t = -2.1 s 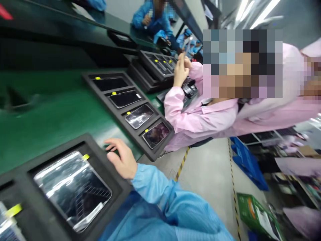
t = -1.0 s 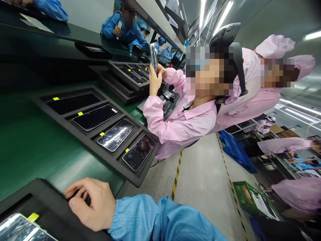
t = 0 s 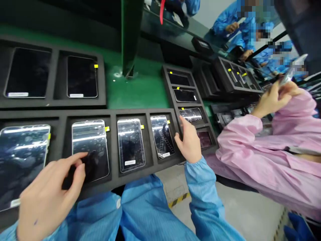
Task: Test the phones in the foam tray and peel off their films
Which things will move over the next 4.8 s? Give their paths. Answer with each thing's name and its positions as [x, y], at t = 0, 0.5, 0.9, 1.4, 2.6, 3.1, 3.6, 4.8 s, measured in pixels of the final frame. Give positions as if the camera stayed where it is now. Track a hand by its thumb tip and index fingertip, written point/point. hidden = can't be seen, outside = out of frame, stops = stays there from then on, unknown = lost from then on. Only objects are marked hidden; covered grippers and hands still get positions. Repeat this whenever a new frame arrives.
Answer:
left hand: [82, 164]/[87, 153] [80, 156]/[88, 149] [72, 160]/[84, 153] [76, 161]/[84, 154] [77, 160]/[84, 151] [74, 161]/[82, 151] [74, 159]/[81, 151] [74, 158]/[82, 151]
right hand: [181, 134]/[182, 117] [129, 133]/[124, 123] [123, 133]/[120, 124] [133, 131]/[132, 123] [142, 143]/[140, 136] [144, 165]/[141, 160] [143, 150]/[139, 147] [144, 153]/[138, 149]

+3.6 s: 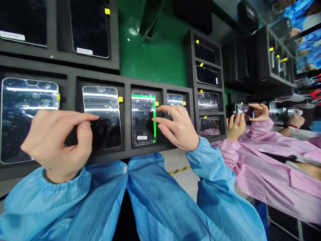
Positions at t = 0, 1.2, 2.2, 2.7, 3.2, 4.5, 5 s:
left hand: [91, 125]/[96, 118] [90, 124]/[98, 118] [88, 121]/[98, 118] [87, 121]/[97, 116] [89, 122]/[96, 115] [119, 164]/[120, 154] unknown
right hand: [160, 127]/[154, 123] [160, 130]/[153, 125] [136, 142]/[136, 135] [138, 149]/[136, 144] [158, 147]/[153, 143] [198, 129]/[196, 116] [182, 115]/[178, 107]

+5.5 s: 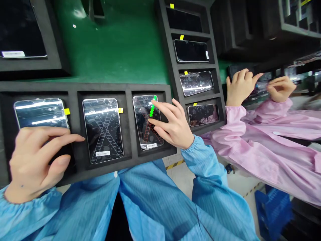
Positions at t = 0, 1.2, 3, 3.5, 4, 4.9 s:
left hand: [69, 155]/[82, 140] [72, 155]/[82, 139] [64, 157]/[79, 142] [64, 157]/[79, 141] [43, 149]/[57, 140] [49, 146]/[56, 145]
right hand: [154, 127]/[149, 122] [152, 122]/[146, 115] [168, 149]/[164, 147] [175, 140]/[169, 138] [127, 108]/[123, 101] [130, 110]/[125, 101]

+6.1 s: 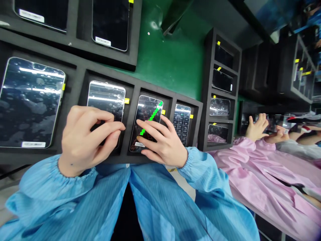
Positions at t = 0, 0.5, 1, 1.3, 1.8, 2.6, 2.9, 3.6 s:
left hand: [114, 129]/[122, 125] [114, 128]/[121, 124] [116, 127]/[122, 126] [117, 128]/[123, 126] [116, 127]/[122, 125] [115, 129]/[122, 123] [115, 128]/[122, 123] [122, 127]/[131, 123]
right hand: [141, 152]/[139, 139] [134, 166]/[130, 152] [144, 106]/[141, 98] [147, 118]/[143, 109] [152, 143]/[148, 133] [157, 161]/[152, 155] [166, 147]/[162, 145] [156, 146]/[162, 144]

